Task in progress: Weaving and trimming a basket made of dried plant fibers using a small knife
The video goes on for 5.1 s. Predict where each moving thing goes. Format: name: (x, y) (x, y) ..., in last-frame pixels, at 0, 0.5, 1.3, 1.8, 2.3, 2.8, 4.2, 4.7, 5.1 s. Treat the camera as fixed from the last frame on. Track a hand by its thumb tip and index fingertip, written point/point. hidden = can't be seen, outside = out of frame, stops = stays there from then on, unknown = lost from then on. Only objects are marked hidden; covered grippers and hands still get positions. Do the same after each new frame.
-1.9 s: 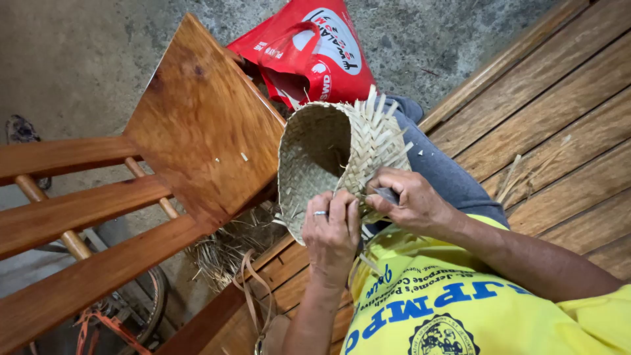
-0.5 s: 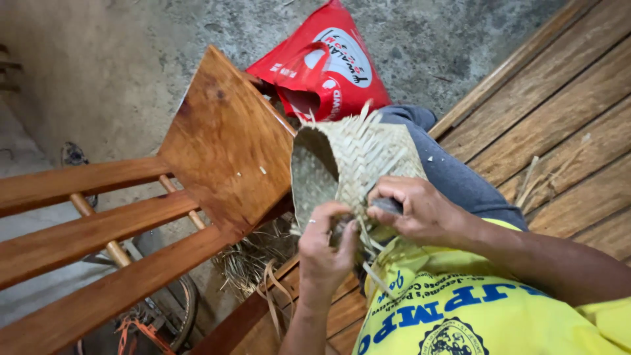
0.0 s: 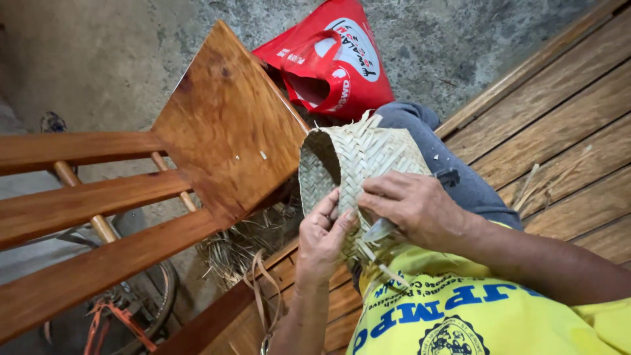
small black-handled knife: (399, 214) (402, 191) (397, 183) (390, 188) (396, 186) (402, 209) (410, 190) (430, 192) (436, 194)
left hand: (352, 214)/(345, 189) (342, 202)/(340, 177) (344, 204)/(330, 169) (348, 217)/(324, 172) (349, 213)/(328, 178) (363, 203)/(340, 179) (373, 201)/(357, 173) (387, 194)/(363, 171) (387, 194)/(367, 173)
right hand: (365, 205)/(361, 202) (361, 215)/(359, 206) (373, 196)/(362, 195) (365, 196)/(366, 184) (373, 190)/(372, 184) (377, 196)/(374, 189) (389, 195)/(389, 193) (407, 190)/(401, 190) (401, 199)/(403, 193)

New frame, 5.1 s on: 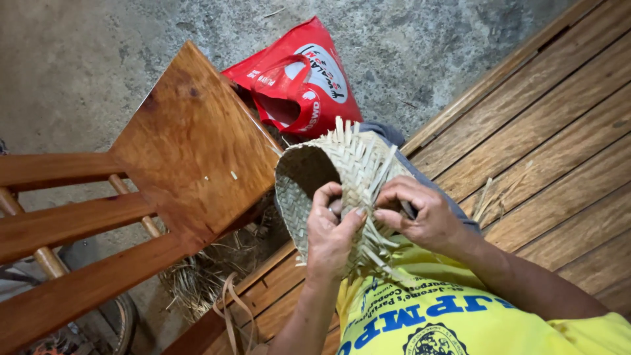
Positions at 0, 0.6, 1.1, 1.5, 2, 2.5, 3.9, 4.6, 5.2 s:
woven fiber basket: (343, 199) (346, 198) (346, 199) (343, 200) (351, 224) (354, 218) (359, 208) (361, 206) (353, 211)
small black-handled knife: (407, 209) (397, 216) (387, 215) (378, 215) (370, 191) (388, 187) (400, 179) (469, 192) (384, 190)
long dried fiber strip: hidden hidden hidden hidden (333, 300) (338, 296) hidden (294, 114) (307, 139)
left hand: (361, 210)/(341, 190) (346, 218)/(336, 192) (349, 219)/(333, 195) (356, 223)/(330, 193) (311, 201)/(306, 177) (326, 221)/(306, 177) (318, 195)/(327, 201) (328, 209)/(329, 200) (351, 221)/(345, 221)
right hand: (375, 214)/(377, 209) (374, 219)/(373, 213) (371, 220)/(370, 210) (359, 219)/(368, 215) (353, 206)/(346, 178) (365, 203)/(362, 176) (373, 194)/(376, 172) (487, 166)/(457, 164) (381, 205)/(372, 180)

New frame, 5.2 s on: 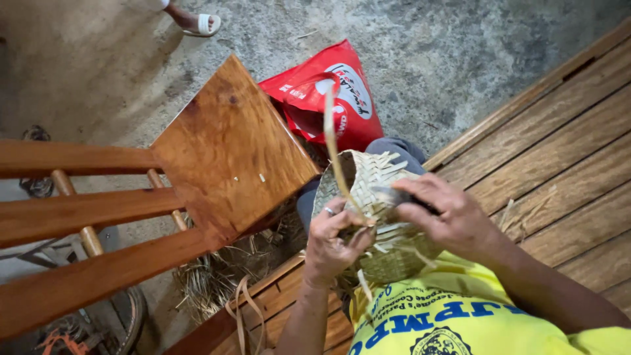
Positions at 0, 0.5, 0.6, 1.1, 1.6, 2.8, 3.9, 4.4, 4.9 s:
woven fiber basket: (375, 217) (355, 227) (352, 229) (343, 234) (341, 229) (370, 211) (381, 205) (373, 196) (376, 211)
small black-handled knife: (406, 199) (367, 201) (357, 198) (346, 195) (369, 228) hidden hidden (386, 260) (389, 208)
long dried fiber strip: (331, 150) (338, 131) (334, 137) (335, 142) (347, 177) (232, 182) stops
left hand: (372, 226)/(366, 226) (368, 229)/(359, 225) (366, 233)/(359, 229) (359, 234)/(354, 225) (333, 213)/(336, 210) (329, 213)/(338, 207) (354, 219)/(355, 208) (360, 236)/(365, 216) (357, 226)/(355, 228)
right hand: (402, 213)/(395, 189) (360, 213)/(349, 190) (354, 206)/(342, 183) (347, 209)/(335, 186) (360, 246)/(347, 223) (509, 346)/(517, 346) (466, 261)/(454, 270) (385, 242)/(346, 238) (380, 208)/(377, 206)

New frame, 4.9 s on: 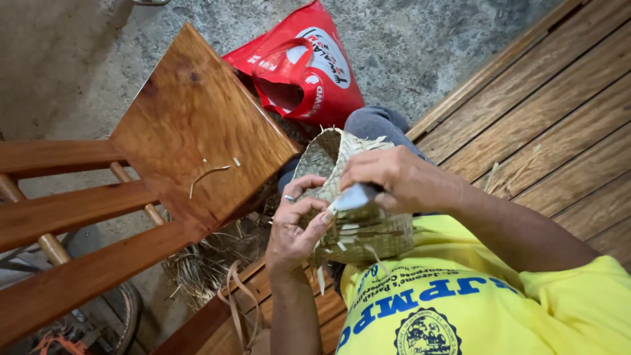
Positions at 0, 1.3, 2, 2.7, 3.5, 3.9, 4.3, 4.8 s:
woven fiber basket: (350, 197) (353, 192) (352, 187) (355, 189) (356, 190) (362, 184) (364, 185) (358, 189)
small black-handled knife: (361, 195) (374, 189) (403, 194) (418, 191) (392, 195) (377, 215) (374, 215) (399, 208)
left hand: (331, 216)/(330, 217) (334, 200)/(326, 199) (329, 212)/(322, 211) (329, 214)/(318, 214) (333, 219)/(328, 213) (340, 224)/(332, 214) (342, 221)/(334, 212) (344, 220)/(333, 212)
right hand: (352, 196)/(349, 195) (358, 205)/(357, 175) (365, 207)/(375, 195) (373, 206)/(383, 195) (368, 230)/(370, 180) (351, 224)/(351, 213) (357, 226)/(353, 211) (353, 217)/(363, 205)

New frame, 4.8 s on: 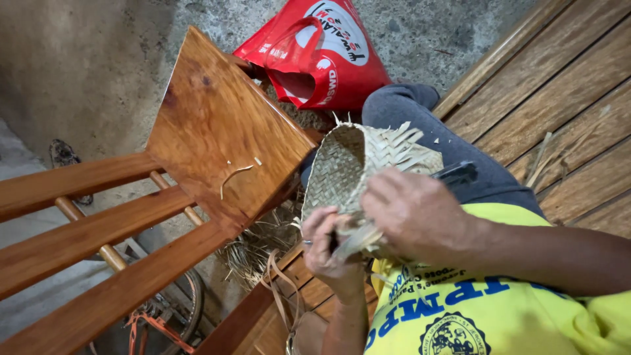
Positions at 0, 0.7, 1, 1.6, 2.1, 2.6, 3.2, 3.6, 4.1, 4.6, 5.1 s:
small black-handled knife: (414, 202) (432, 194) (431, 194) (427, 195) (408, 196) (408, 197) (407, 198) (408, 199) (407, 199) (403, 198) (412, 200)
left hand: (355, 220)/(342, 214) (338, 226)/(332, 229) (339, 226)/(332, 231) (337, 228)/(330, 234) (338, 227)/(331, 235) (342, 232)/(336, 232) (345, 228)/(333, 235) (344, 233)/(335, 234) stops
right hand: (365, 215)/(374, 202) (386, 215)/(400, 197) (380, 214)/(397, 195) (380, 218)/(395, 196) (380, 218)/(392, 197) (380, 220)/(392, 199) (379, 220)/(390, 198) (382, 220)/(390, 200) (377, 221)/(393, 201) (374, 222)/(389, 202) (371, 220)/(391, 201)

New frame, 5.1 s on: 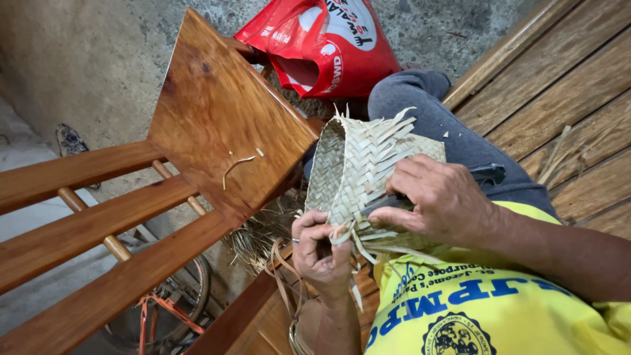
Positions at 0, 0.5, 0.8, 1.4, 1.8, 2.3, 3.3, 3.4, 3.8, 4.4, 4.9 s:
left hand: (347, 234)/(336, 229) (342, 235)/(338, 231) (344, 231)/(336, 229) (344, 232)/(336, 233) (351, 228)/(342, 225) (350, 227)/(343, 219) (349, 225)/(342, 225) (351, 225)/(343, 223) (349, 225)/(338, 226) (354, 226)/(340, 227) (354, 222)/(335, 218)
right hand: (376, 216)/(397, 197) (379, 220)/(395, 195) (378, 219)/(395, 195) (380, 219)/(388, 198) (387, 217)/(392, 194) (392, 216)/(396, 194) (384, 213)/(396, 191) (381, 214)/(393, 193) (388, 213)/(401, 190) (384, 216)/(394, 194) (380, 217)/(392, 195)

